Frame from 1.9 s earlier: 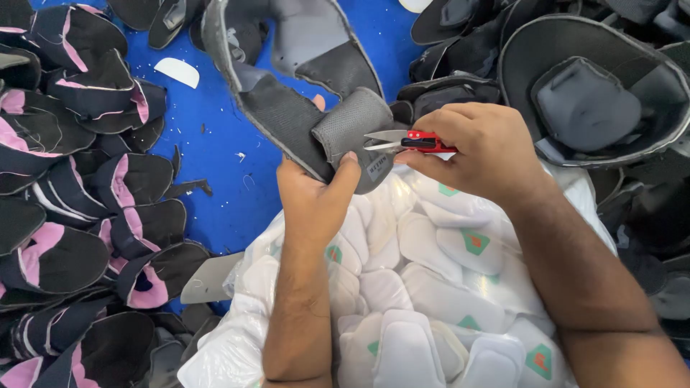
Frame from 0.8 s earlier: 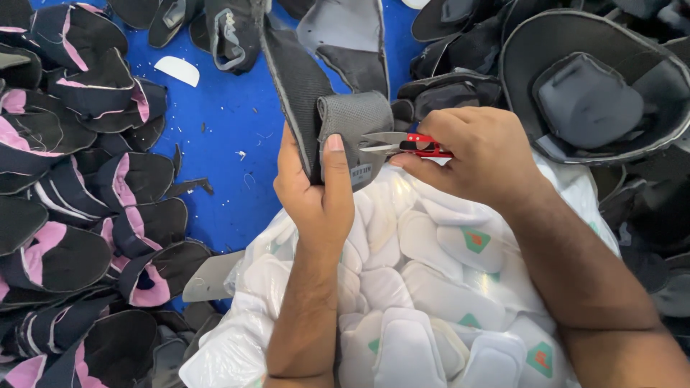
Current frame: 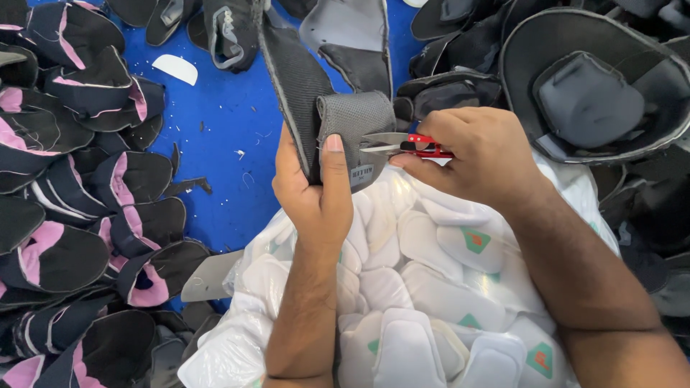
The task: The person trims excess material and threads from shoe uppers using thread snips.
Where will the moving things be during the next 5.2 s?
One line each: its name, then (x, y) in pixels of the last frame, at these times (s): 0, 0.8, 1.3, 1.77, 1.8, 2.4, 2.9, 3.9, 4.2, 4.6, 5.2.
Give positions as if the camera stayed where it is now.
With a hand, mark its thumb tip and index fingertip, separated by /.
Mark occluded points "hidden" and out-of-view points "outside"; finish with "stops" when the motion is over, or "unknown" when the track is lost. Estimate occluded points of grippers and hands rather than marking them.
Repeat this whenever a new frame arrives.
black and grey shoe upper: (332, 92) (339, 90) (329, 89) (323, 89) (324, 89) (344, 92) (338, 91) (355, 92) (347, 90) (330, 90) (323, 91)
red thread snips: (405, 145) (407, 149) (405, 149) (402, 149) (402, 149) (405, 152) (406, 153) (410, 160) (409, 159) (405, 153) (405, 149)
left hand: (332, 140)/(303, 105) (324, 138)/(308, 108) (321, 142)/(300, 109) (324, 140)/(298, 108) (324, 140)/(295, 105) (321, 138)/(309, 112) (323, 141)/(307, 109) (330, 139)/(321, 111) (326, 140)/(313, 111) (318, 139)/(303, 111) (323, 142)/(299, 108)
right hand: (394, 167)/(432, 147) (397, 174)/(429, 153) (398, 172)/(426, 153) (395, 170)/(428, 152) (395, 169)/(428, 152) (397, 176)/(433, 156) (397, 176)/(427, 155) (406, 180)/(436, 159) (405, 180)/(440, 159) (396, 176)/(432, 156) (396, 170)/(430, 150)

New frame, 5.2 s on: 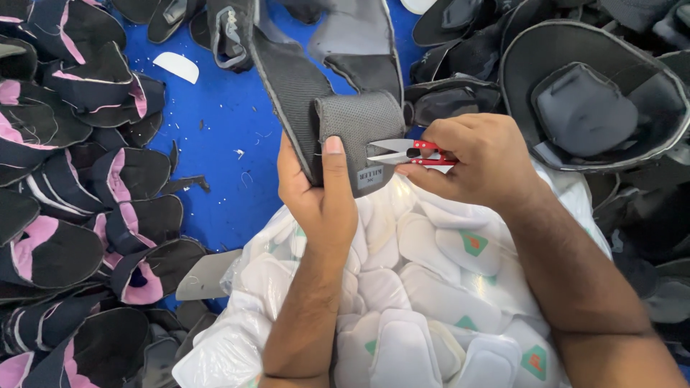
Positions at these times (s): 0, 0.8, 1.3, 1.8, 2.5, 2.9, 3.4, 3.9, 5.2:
black and grey shoe upper: (332, 92) (350, 93) (333, 92) (362, 97) (364, 103) (361, 102) (350, 95) (409, 94) (401, 104)
red thread snips: (411, 152) (411, 157) (420, 142) (408, 174) (415, 168) (407, 172) (408, 160) (517, 67) (516, 80)
left hand: (331, 143)/(307, 108) (338, 142)/(324, 115) (326, 143)/(309, 113) (345, 142)/(337, 119) (341, 141)/(330, 109) (346, 142)/(329, 107) (335, 136)/(313, 102) (395, 149)/(372, 112) (344, 135)/(332, 96)
right hand: (401, 173)/(435, 153) (401, 180)/(436, 161) (411, 165)/(445, 154) (402, 200)/(427, 172) (413, 186)/(444, 179) (401, 196)/(436, 173) (402, 178)/(441, 163) (469, 87)/(450, 77) (468, 121)/(454, 91)

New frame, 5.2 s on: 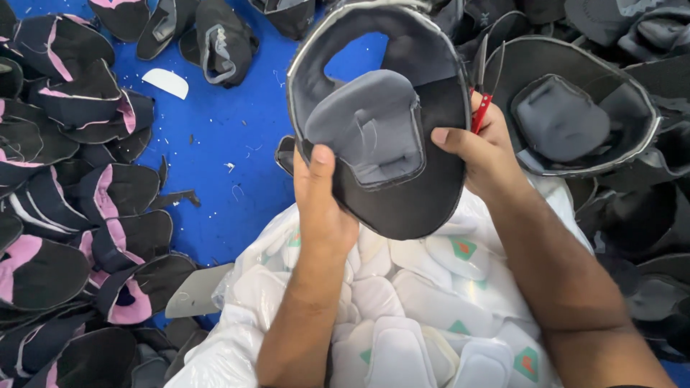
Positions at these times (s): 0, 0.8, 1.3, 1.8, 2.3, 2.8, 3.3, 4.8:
black and grey shoe upper: (379, 121) (347, 118) (362, 117) (364, 112) (373, 111) (350, 120) (353, 124) (377, 123)
red thread snips: (484, 97) (479, 92) (405, 137) (400, 146) (398, 150) (412, 125) (393, 146) (397, 145)
left hand: (325, 151)/(313, 113) (310, 143)/(302, 123) (318, 147)/(326, 135) (326, 153)/(330, 139) (338, 161)/(346, 150) (303, 138)/(302, 117) (309, 140)/(311, 122) (347, 154)/(349, 138)
right hand: (442, 135)/(428, 108) (507, 111)/(465, 111) (394, 159)/(420, 136) (391, 167)/(417, 139) (387, 172)/(416, 144) (409, 144)/(424, 137) (387, 169)/(410, 145) (384, 163)/(413, 144)

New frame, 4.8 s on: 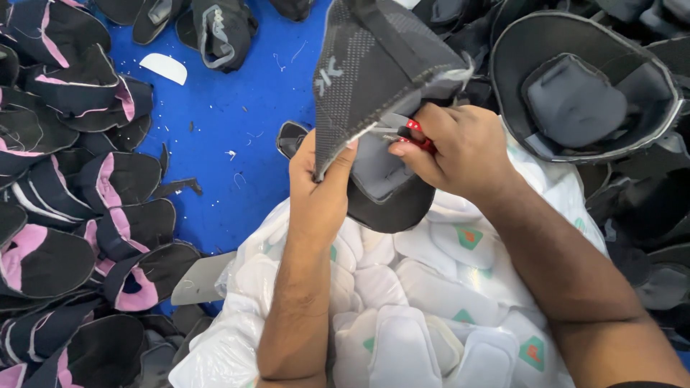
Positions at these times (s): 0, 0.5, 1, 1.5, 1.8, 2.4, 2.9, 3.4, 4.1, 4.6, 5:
black and grey shoe upper: (383, 108) (364, 111) (374, 115) (354, 111) (354, 117) (369, 116) (316, 94) (325, 90) (309, 94) stops
red thread snips: (403, 131) (397, 129) (398, 136) (413, 117) (396, 134) (427, 106) (397, 127) (411, 150) (404, 117) (395, 132) (394, 135)
left hand: (351, 141)/(353, 123) (328, 128)/(332, 117) (343, 144)/(341, 124) (312, 127)/(314, 111) (312, 131)/(314, 114) (330, 134)/(330, 115) (281, 120)/(273, 93) (344, 133)/(317, 103) (322, 124)/(296, 100) (310, 126)/(286, 104) (314, 127)/(290, 103)
right hand: (390, 150)/(420, 130) (392, 148)/(418, 137) (391, 152)/(415, 136) (405, 140)/(431, 135) (390, 155)/(419, 140) (429, 121)/(433, 139) (376, 178)/(393, 103) (416, 153)/(415, 142) (394, 136)/(419, 119) (389, 151)/(416, 136) (386, 155)/(418, 139)

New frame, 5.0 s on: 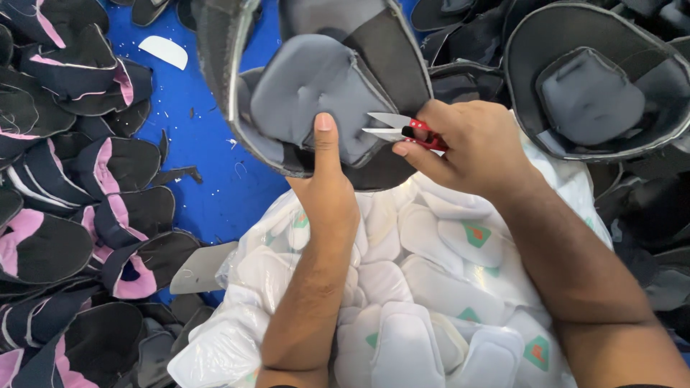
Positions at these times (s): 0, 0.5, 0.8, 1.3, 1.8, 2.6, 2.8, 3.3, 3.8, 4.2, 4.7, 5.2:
black and grey shoe upper: (318, 88) (300, 87) (309, 86) (312, 86) (277, 84) (332, 89) (325, 103) (378, 116) (358, 105) (376, 109) (364, 104) (348, 110)
red thread snips: (405, 130) (414, 121) (397, 138) (409, 116) (399, 125) (458, 80) (450, 86) (493, 71) (541, 57) (494, 68) (575, 40) (527, 52)
left hand: (324, 120)/(298, 95) (303, 121)/(283, 95) (315, 120)/(300, 95) (317, 123)/(303, 98) (297, 129)/(305, 99) (303, 143)/(324, 91) (251, 143)/(314, 83) (313, 150)/(365, 106) (289, 132)/(339, 97) (302, 131)/(363, 95) (286, 127)/(350, 98) (267, 130)/(336, 96)
right hand: (397, 151)/(430, 135) (404, 144)/(433, 137) (390, 157)/(421, 142) (414, 134)/(428, 146) (381, 144)/(388, 142) (435, 93)/(431, 94) (426, 102)/(428, 103) (449, 80)/(471, 94) (497, 49)/(520, 13) (464, 65)/(463, 83) (553, 30)/(534, 23) (499, 46)/(486, 63)

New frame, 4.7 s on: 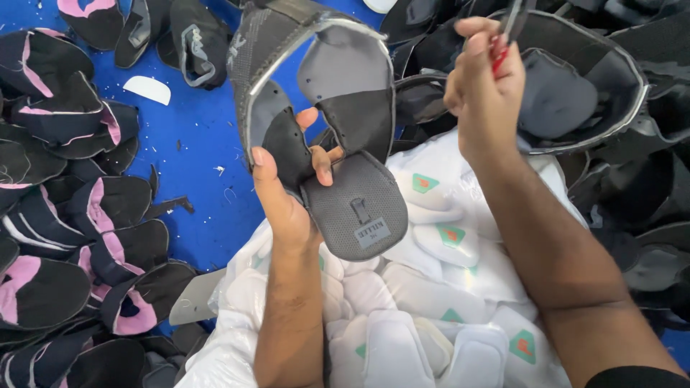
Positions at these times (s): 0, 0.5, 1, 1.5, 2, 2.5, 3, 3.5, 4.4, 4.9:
black and grey shoe upper: (321, 124) (306, 131) (275, 141) (310, 137) (316, 134) (316, 135) (316, 135) (314, 140) (340, 150) (332, 145)
red thread snips: (503, 45) (466, 60) (403, 106) (412, 93) (411, 85) (410, 82) (414, 84) (469, 74) (486, 63) (497, 57)
left hand: (249, 154)/(309, 120) (231, 159)/(294, 120) (191, 187)/(259, 125) (223, 170)/(293, 119) (237, 160)/(301, 121) (239, 158)/(304, 118) (238, 159)/(308, 123) (234, 161)/(290, 118) (255, 147)/(336, 124) (245, 145)/(329, 125)
right hand: (481, 39)/(467, 34) (439, 57)/(432, 73) (408, 118)/(405, 125) (419, 104)/(411, 111) (418, 102)/(413, 108) (422, 95)/(409, 109) (413, 102)/(415, 113) (489, 61)/(458, 93) (447, 91)/(415, 109) (516, 36)/(479, 67)

